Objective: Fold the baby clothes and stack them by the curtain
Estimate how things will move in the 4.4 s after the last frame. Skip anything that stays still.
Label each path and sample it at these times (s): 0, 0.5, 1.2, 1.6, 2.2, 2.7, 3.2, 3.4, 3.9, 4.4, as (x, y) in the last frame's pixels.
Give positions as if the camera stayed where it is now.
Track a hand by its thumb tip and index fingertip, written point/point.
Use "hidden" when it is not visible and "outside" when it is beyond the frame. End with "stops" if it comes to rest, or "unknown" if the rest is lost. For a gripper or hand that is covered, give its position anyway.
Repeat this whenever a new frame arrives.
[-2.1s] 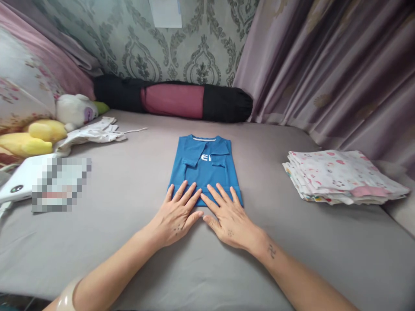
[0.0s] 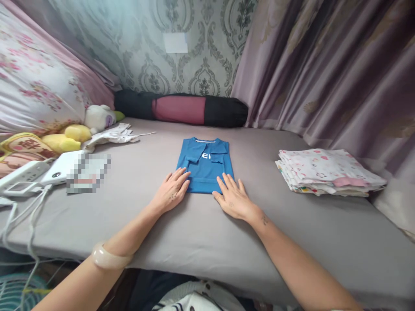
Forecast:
blue baby shirt: (205, 165) (205, 165) (205, 165) (205, 165) (205, 163) (204, 164) (203, 179) (204, 175) (207, 169) (207, 166)
left hand: (189, 182)/(191, 174) (195, 191)/(197, 183) (197, 194)/(198, 190) (194, 191)/(198, 189) (191, 190)/(194, 183) (170, 185)/(187, 178) (162, 201)/(180, 198) (173, 184)/(175, 188) (182, 158)/(183, 161) (185, 150)/(186, 152)
right hand: (213, 193)/(218, 178) (204, 201)/(202, 187) (210, 195)/(205, 185) (210, 194)/(205, 186) (228, 187)/(216, 178) (239, 187)/(220, 178) (245, 211)/(224, 200) (234, 190)/(229, 190) (230, 163)/(230, 168) (230, 154)/(229, 157)

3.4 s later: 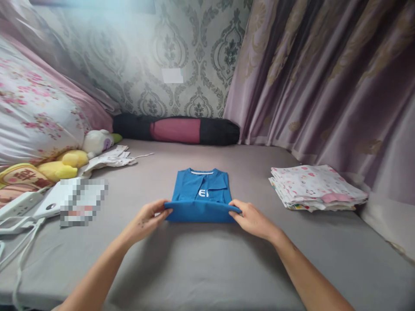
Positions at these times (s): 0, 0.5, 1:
blue baby shirt: (202, 197) (205, 189) (204, 185)
left hand: (172, 211)/(174, 214) (180, 180)/(181, 183) (183, 171)/(183, 173)
right hand: (232, 213)/(227, 212) (226, 182)/(227, 188) (225, 173)/(225, 175)

